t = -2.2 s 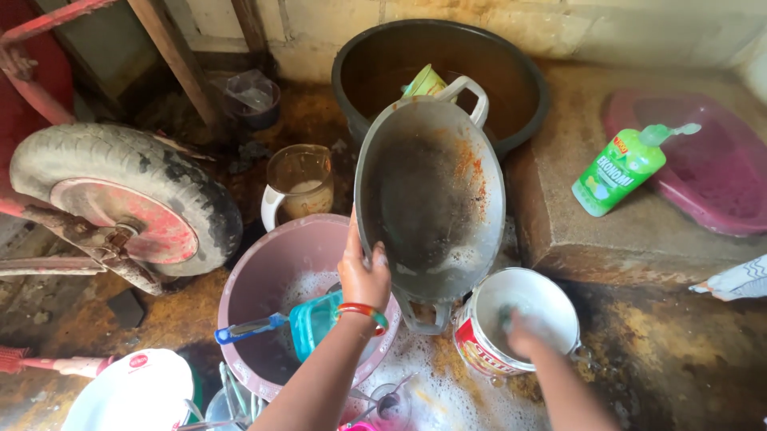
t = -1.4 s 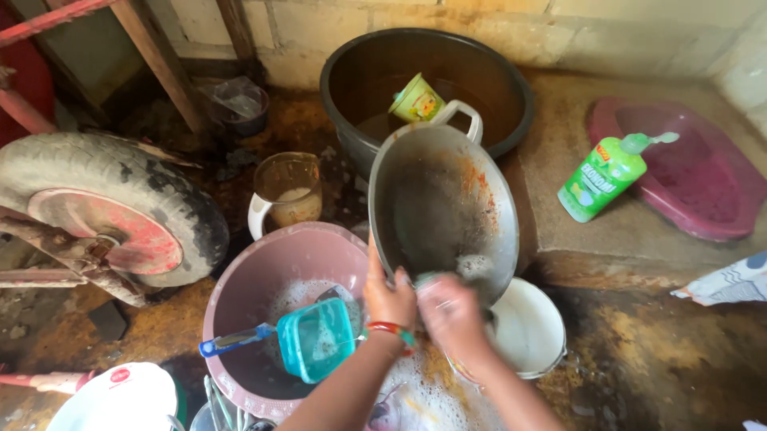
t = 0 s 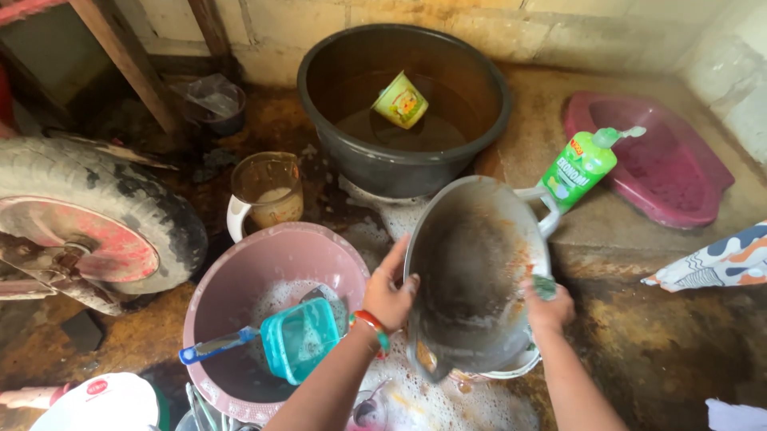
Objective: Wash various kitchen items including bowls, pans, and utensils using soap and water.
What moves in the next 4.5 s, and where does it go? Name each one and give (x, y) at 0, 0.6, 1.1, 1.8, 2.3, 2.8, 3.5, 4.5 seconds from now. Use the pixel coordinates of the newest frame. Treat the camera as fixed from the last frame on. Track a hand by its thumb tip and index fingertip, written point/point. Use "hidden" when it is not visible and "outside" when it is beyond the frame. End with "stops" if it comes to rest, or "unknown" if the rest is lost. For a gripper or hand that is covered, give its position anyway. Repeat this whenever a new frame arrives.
gray two-handled metal wok: (477, 274) (416, 192) (414, 219) (398, 216) (398, 206) (418, 192) (390, 185) (407, 186)
green scouring pad: (543, 287) (467, 286) hidden hidden hidden (472, 219) (497, 334) (417, 238)
left hand: (414, 282)/(410, 242) (384, 256)/(371, 242) (368, 272)/(353, 238) (360, 270)/(341, 226) (354, 255)/(345, 190) (366, 221)/(356, 157) (360, 266)/(354, 251) (371, 268)/(351, 222)
right hand: (523, 283)/(541, 285) (475, 258)/(474, 257) (467, 322)/(462, 313) (397, 285)/(401, 274) (374, 290)/(370, 268) (448, 210)/(455, 208) (485, 343)/(493, 307) (402, 261)/(396, 234)

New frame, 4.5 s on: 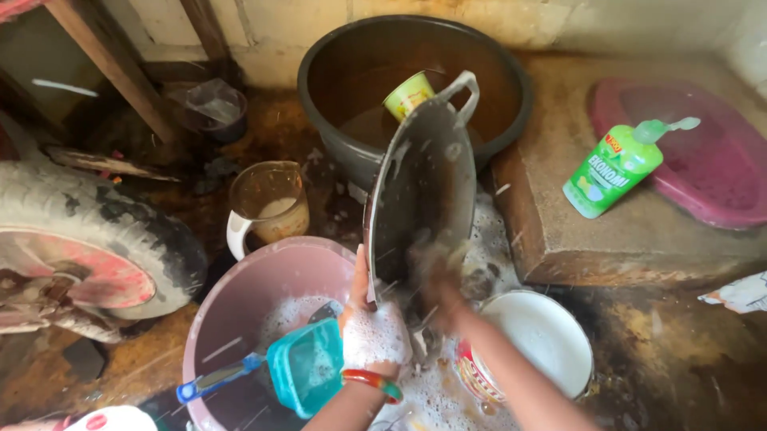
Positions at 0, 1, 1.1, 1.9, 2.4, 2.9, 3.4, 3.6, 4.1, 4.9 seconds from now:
gray two-handled metal wok: (422, 206) (437, 245) (443, 247) (419, 244) (499, 326) (500, 325) (507, 329) (504, 325) (501, 327) (503, 332)
green scouring pad: (434, 257) (458, 280) (507, 268) (469, 298) (442, 319) (484, 293) (516, 273) (512, 267) (501, 252) (439, 301)
left hand: (384, 301)/(359, 248) (366, 301)/(376, 242) (363, 295)/(371, 238) (354, 279)/(356, 264) (414, 326)/(412, 318) (423, 327)/(416, 298) (422, 333)/(408, 292) (426, 333)/(413, 299) (420, 341)/(406, 304) (417, 339)/(399, 293)
right hand: (417, 283)/(410, 253) (458, 283)/(455, 265) (512, 267)/(509, 247) (490, 326)/(497, 308) (444, 369)/(442, 329) (439, 293)/(439, 284) (476, 286)/(489, 264) (440, 306)/(448, 268) (466, 274)/(488, 240) (455, 262)/(454, 256)

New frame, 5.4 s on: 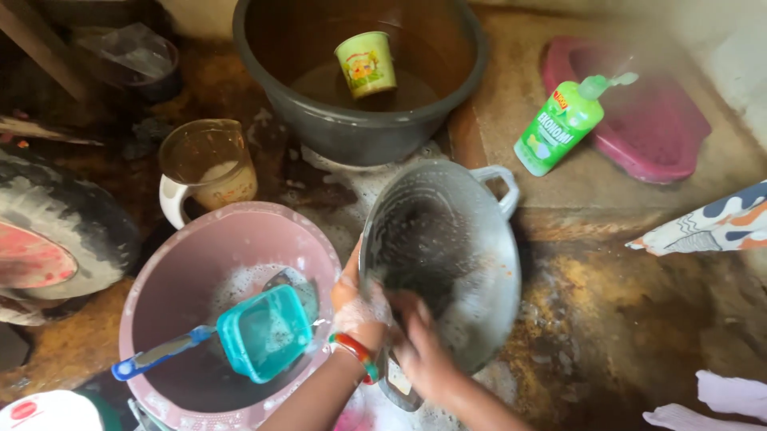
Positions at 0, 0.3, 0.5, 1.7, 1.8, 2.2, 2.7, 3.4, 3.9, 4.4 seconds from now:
gray two-handled metal wok: (440, 271) (443, 266) (436, 279) (445, 259) (442, 266) (442, 262) (433, 254) (419, 242) (415, 228) (335, 198)
green scouring pad: (456, 256) (486, 253) (474, 268) hidden hidden (369, 207) (405, 239) (445, 275) (455, 289) (463, 300)
left hand: (369, 279)/(364, 231) (381, 271)/(378, 226) (367, 274)/(369, 230) (351, 300)/(357, 281) (363, 306)/(361, 289) (364, 312)/(344, 303) (357, 303)/(344, 296) (343, 296)/(338, 292) (332, 287)/(322, 268) (261, 247)/(261, 243)
right hand: (418, 325)/(413, 293) (448, 304)/(448, 271) (452, 306)/(452, 268) (405, 252)/(423, 217) (377, 238)/(397, 198) (376, 212)/(400, 170) (382, 219)/(396, 173) (454, 266)/(458, 235) (481, 274)/(460, 235) (437, 315)/(428, 289)

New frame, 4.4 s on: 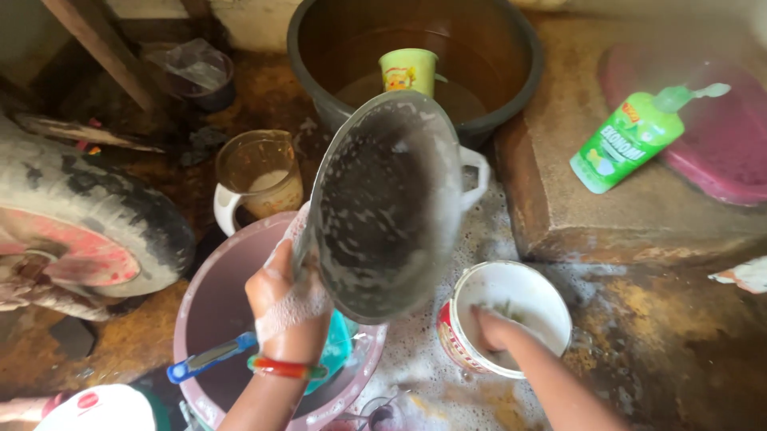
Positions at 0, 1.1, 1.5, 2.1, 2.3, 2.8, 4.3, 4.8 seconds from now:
gray two-handled metal wok: (383, 208) (488, 291) (491, 293) (483, 291) (481, 295) (486, 302) (288, 329) (288, 329)
green scouring pad: (506, 316) (470, 243) (487, 191) hidden hidden hidden hidden hidden
left hand: (310, 256)/(309, 251) (394, 320)/(387, 293) (400, 329)/(390, 298) (396, 329)/(386, 297) (396, 334)/(387, 293) (398, 326)/(396, 283) (179, 262)/(169, 226) (236, 194)/(212, 182)
right hand: (477, 330)/(468, 302) (451, 246)/(460, 223) (443, 210)/(455, 180) (436, 291)/(452, 246) (423, 233)/(445, 190) (477, 322)/(474, 280) unknown

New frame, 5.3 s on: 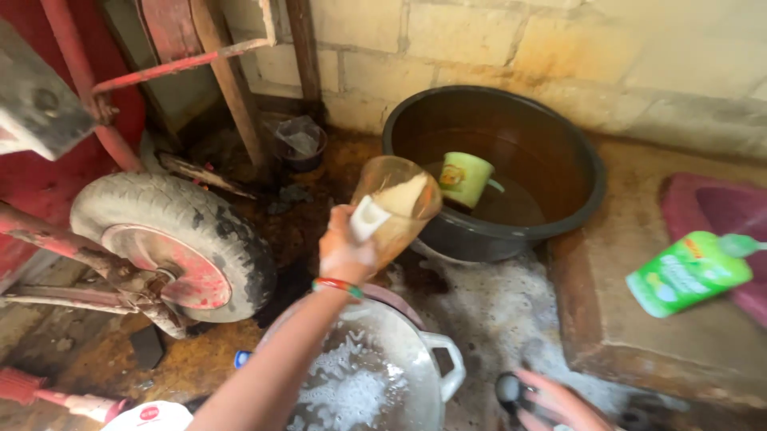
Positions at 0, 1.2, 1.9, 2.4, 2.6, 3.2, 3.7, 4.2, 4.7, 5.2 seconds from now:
clear blender jar with white handle: (391, 211) (510, 352) (517, 362) (526, 357) (530, 357) (528, 327) (535, 273) (514, 326) (503, 322) (499, 318)
white bucket with red label: outside outside outside outside outside outside outside outside (656, 384) (623, 203)
left hand: (370, 232)/(355, 212) (448, 321)/(454, 310) (442, 322)/(443, 307) (440, 324)/(442, 313) (459, 336)/(454, 333) (502, 339)/(482, 319) (529, 292)/(501, 292) (499, 344)/(458, 312) (483, 330)/(466, 303) (522, 309)/(521, 306)

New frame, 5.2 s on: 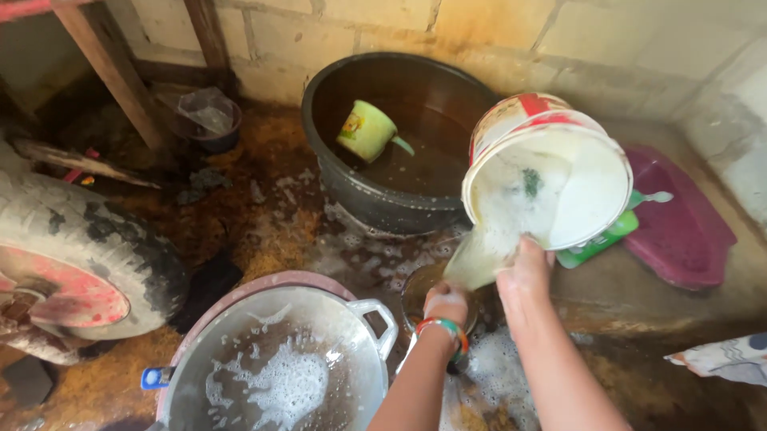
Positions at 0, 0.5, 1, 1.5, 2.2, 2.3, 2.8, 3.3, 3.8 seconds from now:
clear blender jar with white handle: (436, 297) (431, 298) (438, 293) (441, 302) (461, 314) (469, 336) (461, 358) (469, 366) (469, 374)
white bucket with red label: (545, 174) (508, 174) (514, 228) (568, 382) (537, 398) stops
left hand: (457, 286)/(456, 283) (460, 266)/(465, 258) (435, 289)/(429, 286) (430, 324)/(396, 313) (448, 347)/(419, 302) (456, 359)/(429, 304) (436, 412)/(430, 322) (445, 417)/(442, 322) (441, 406)/(448, 324)
right hand: (518, 236)/(540, 214) (489, 247)/(499, 223) (536, 283)/(545, 261) outside/(591, 419) (509, 409)/(509, 406) (527, 391)/(520, 390) (436, 340)/(429, 340) (428, 358)/(423, 369) (442, 361)/(433, 355)

